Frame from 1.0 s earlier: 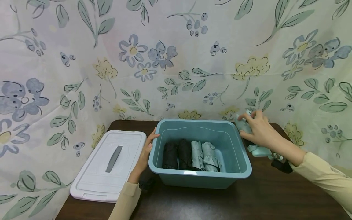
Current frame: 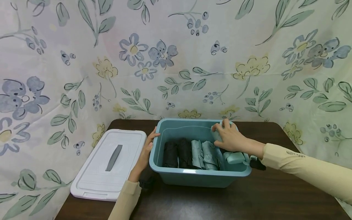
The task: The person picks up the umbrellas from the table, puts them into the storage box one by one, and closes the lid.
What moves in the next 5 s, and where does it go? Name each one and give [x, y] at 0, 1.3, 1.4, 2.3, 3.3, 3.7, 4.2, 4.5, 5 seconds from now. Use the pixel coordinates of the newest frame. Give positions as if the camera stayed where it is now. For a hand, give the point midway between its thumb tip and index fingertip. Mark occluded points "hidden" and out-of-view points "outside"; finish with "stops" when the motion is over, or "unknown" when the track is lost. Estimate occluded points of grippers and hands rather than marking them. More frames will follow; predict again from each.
light blue folded umbrella: [230, 147] [223, 152] [222, 152] [221, 156] stops
left hand: [155, 139] [156, 139] [155, 139] [156, 138] [156, 139] [156, 139] [154, 138] [152, 139] [147, 142]
right hand: [214, 136] [211, 140] [211, 141] [211, 148] [212, 149] [211, 150] [211, 150] [212, 149] [218, 145]

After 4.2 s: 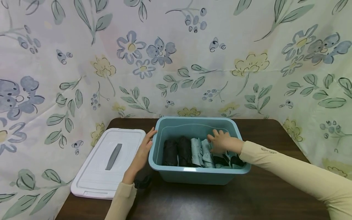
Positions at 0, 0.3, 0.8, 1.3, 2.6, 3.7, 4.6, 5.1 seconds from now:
white lid with gray handle: [113, 159] [113, 159] [113, 159] [113, 159] [112, 159] [113, 147] [135, 137] [154, 137]
left hand: [153, 137] [150, 138] [146, 141] [133, 144] [114, 154] [112, 140] [135, 133] [154, 137]
right hand: [211, 148] [212, 147] [217, 143] [228, 135] [236, 136] unknown

